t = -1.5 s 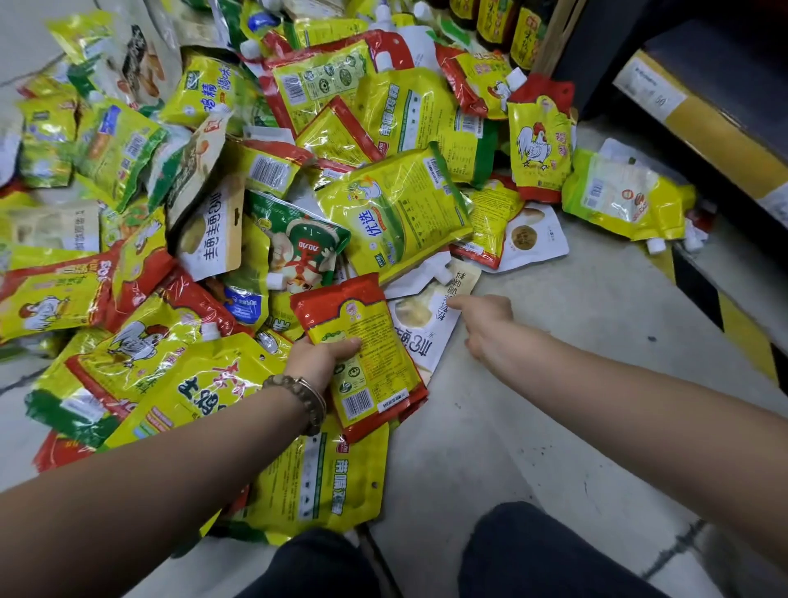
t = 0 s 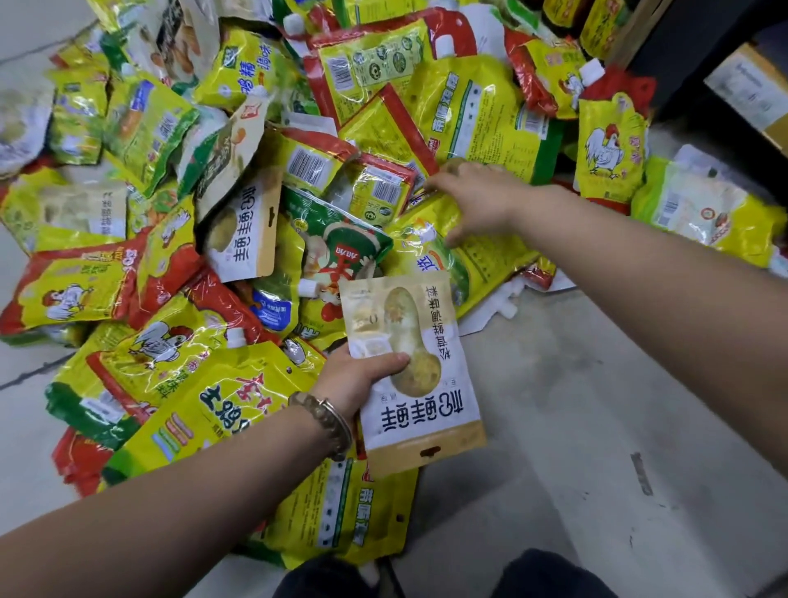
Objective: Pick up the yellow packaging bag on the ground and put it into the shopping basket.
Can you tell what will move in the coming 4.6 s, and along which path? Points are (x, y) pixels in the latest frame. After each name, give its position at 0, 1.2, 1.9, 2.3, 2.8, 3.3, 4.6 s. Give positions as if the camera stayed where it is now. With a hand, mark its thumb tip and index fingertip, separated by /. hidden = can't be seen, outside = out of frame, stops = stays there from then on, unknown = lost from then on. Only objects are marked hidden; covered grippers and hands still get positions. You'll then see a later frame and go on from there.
red-edged yellow seasoning packet: (359, 432) hidden outside outside stops
white and beige flat mushroom seasoning packet: (410, 370) hidden outside outside outside outside outside
yellow packet with green stripe and blue lettering: (458, 256) hidden outside outside outside outside outside
large yellow chicken essence pouch with cartoon chef: (209, 413) (209, 413) (209, 413) (209, 413) (209, 413) (209, 413) (221, 436)

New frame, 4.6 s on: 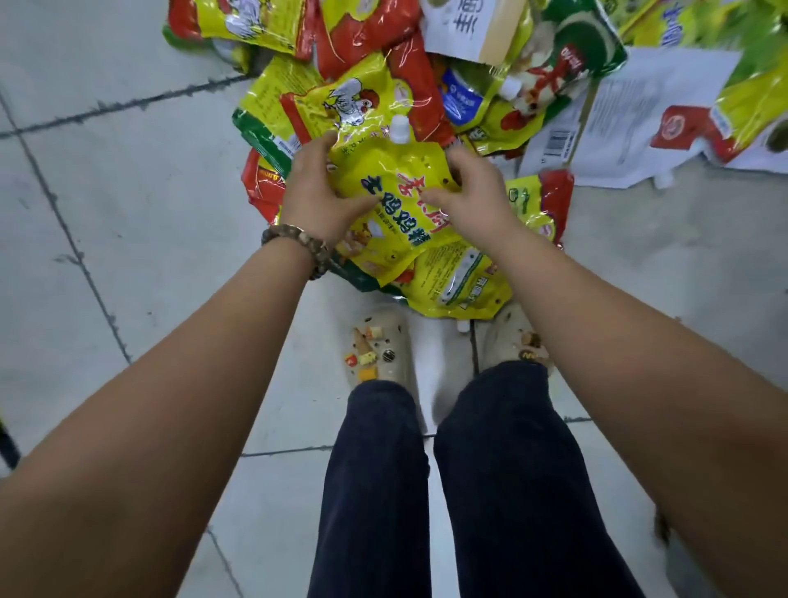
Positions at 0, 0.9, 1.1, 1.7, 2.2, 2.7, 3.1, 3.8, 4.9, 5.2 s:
large yellow chicken essence pouch with cartoon chef: (392, 210) (647, 221) (654, 247) (671, 316) outside outside outside outside hidden hidden
yellow spout pouch with dark green base: (458, 277) (458, 277) (467, 276) (472, 233) outside outside outside outside hidden hidden
left hand: (376, 197)/(334, 135) (454, 196)/(447, 185) (468, 253)/(465, 212) (468, 228)/(445, 213) unknown
right hand: (420, 197)/(435, 182) (604, 243)/(616, 234) (613, 261)/(631, 253) (631, 319)/(646, 310) outside outside outside outside outside outside

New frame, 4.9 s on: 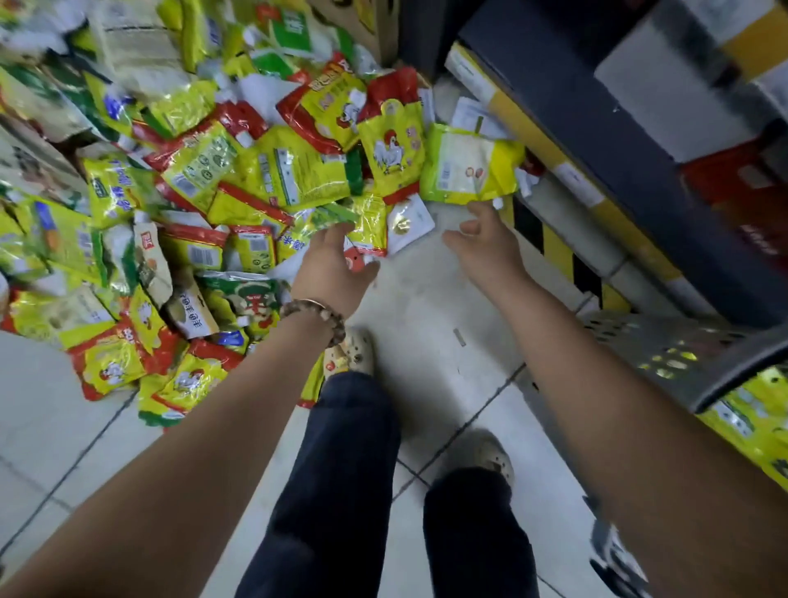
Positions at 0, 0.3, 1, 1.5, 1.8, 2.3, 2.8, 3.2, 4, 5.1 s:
red and yellow rooster spout pouch: (393, 136) (387, 137) (363, 154) (293, 193) (287, 193) (310, 130) (315, 127) (316, 126) (452, 133) (689, 387)
red and yellow chicken packet marked 10g: (325, 105) (325, 105) (325, 105) (331, 105) (342, 105) (327, 182) (329, 180) (331, 183) (439, 244) (779, 451)
white and gold mushroom spout pouch: hidden hidden (383, 106) (383, 106) (383, 106) (383, 106) (403, 125) (390, 122) (605, 270) outside
left hand: (377, 256)/(351, 220) (358, 220)/(340, 199) (358, 145)/(375, 158) (292, 205)/(286, 213) (283, 206)/(277, 214) (314, 174)/(321, 180) (326, 186)/(319, 178) (329, 182)/(324, 177) (421, 253)/(415, 233) (722, 394)/(680, 390)
right hand: (443, 228)/(463, 200) (383, 198)/(403, 175) (383, 185)/(377, 177) (354, 115)/(362, 135) (343, 87)/(357, 106) (329, 170)/(331, 156) (403, 117)/(433, 109) (392, 127)/(396, 115) (609, 272)/(623, 257) outside

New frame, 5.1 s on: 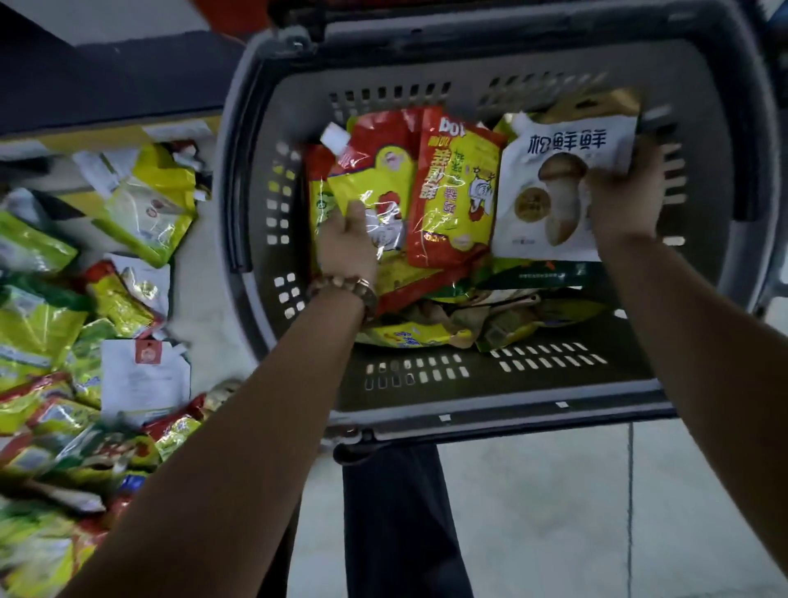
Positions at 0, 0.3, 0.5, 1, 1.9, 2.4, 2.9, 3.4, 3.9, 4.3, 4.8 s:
red and yellow rooster spout pouch: (376, 203) (365, 199) (355, 203) (357, 203) hidden hidden hidden hidden hidden hidden hidden
yellow and lime spout pouch with clear window: (148, 207) (148, 207) (148, 207) (148, 207) (148, 207) (152, 203) (100, 245) (82, 274) (99, 268) (73, 282) outside
white pouch with barcode and red logo: (108, 166) (108, 166) (108, 166) (108, 166) (108, 166) (108, 166) (108, 166) (118, 169) (129, 175) (149, 219) (23, 268)
left hand: (349, 201)/(351, 222) (350, 217)/(302, 157) (421, 201)/(377, 156) (408, 211)/(377, 153) (72, 314)/(55, 294) (104, 278)/(99, 262) (77, 261)/(114, 268) (91, 279)/(99, 279) (105, 277)/(115, 275) (87, 295)/(78, 290) outside
right hand: (603, 164)/(620, 140) (474, 205)/(508, 164) (429, 220)/(465, 165) (439, 232)/(460, 158) (125, 247)/(154, 236) (168, 223)/(186, 227) (133, 252)/(130, 237) (116, 195)/(114, 181) (126, 196)/(108, 136) (143, 204)/(159, 196) (59, 238)/(41, 223)

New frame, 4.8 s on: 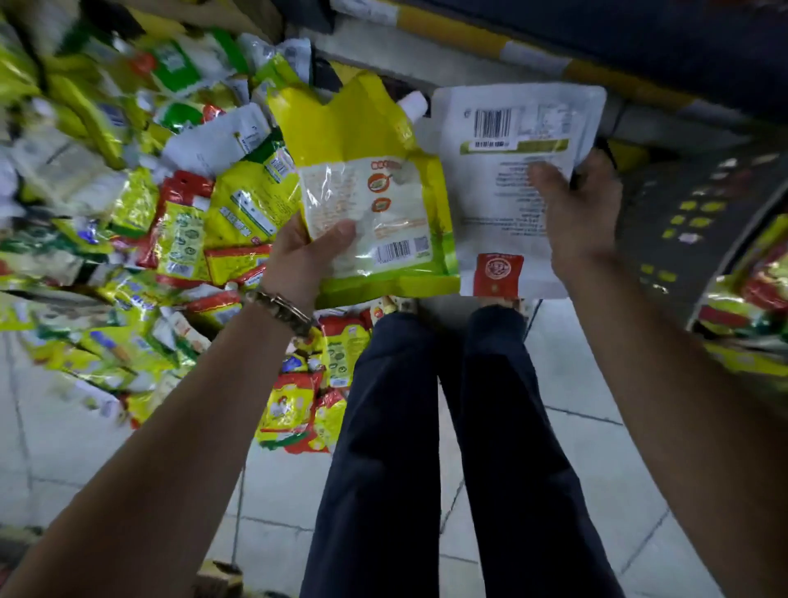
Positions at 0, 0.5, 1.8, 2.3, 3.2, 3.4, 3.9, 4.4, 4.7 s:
yellow and lime spout pouch with clear window: (366, 200) outside (762, 237) (765, 221) stops
white pouch with barcode and red logo: (515, 187) outside outside outside stops
small red-edged yellow seasoning packet: (338, 186) (338, 186) (338, 186) (338, 186) (338, 186) (349, 188) (370, 206) (349, 273) (356, 286)
white and gold mushroom spout pouch: (373, 176) (373, 176) (373, 176) (373, 176) (373, 176) (373, 176) (373, 176) (373, 176) (364, 195)
left hand: (356, 229)/(355, 210) outside outside outside/(757, 211) (341, 298)/(323, 287) (344, 282)/(330, 274) (332, 254)/(328, 255) (341, 263)/(343, 264) (343, 274)/(347, 285)
right hand: (537, 166)/(545, 149) outside outside outside (367, 211)/(369, 214) (343, 205)/(364, 197) (373, 218)/(368, 195) (337, 242)/(337, 233) (359, 203)/(341, 165)

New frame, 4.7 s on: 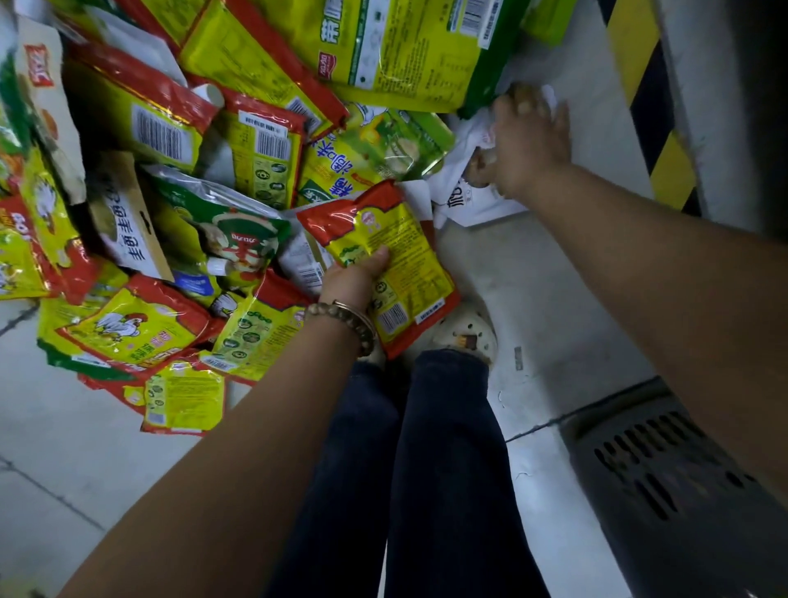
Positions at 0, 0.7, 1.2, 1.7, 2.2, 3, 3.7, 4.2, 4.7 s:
small red-edged yellow seasoning packet: (384, 265) (369, 270) (239, 221) (100, 245) (134, 230) hidden outside outside outside
white and gold mushroom spout pouch: (490, 166) (510, 244) (325, 262) (218, 266) (246, 268) hidden outside outside outside
white pouch with barcode and red logo: (308, 253) (308, 253) (308, 253) (353, 242) (422, 263) hidden outside outside outside
left hand: (397, 242)/(370, 252) (368, 255)/(366, 249) (324, 269)/(299, 246) (214, 274)/(184, 256) (240, 279)/(220, 253) unknown
right hand: (479, 169)/(503, 102) (514, 261)/(528, 246) (422, 256)/(414, 270) (333, 219)/(308, 183) (442, 230)/(434, 198) outside outside outside outside

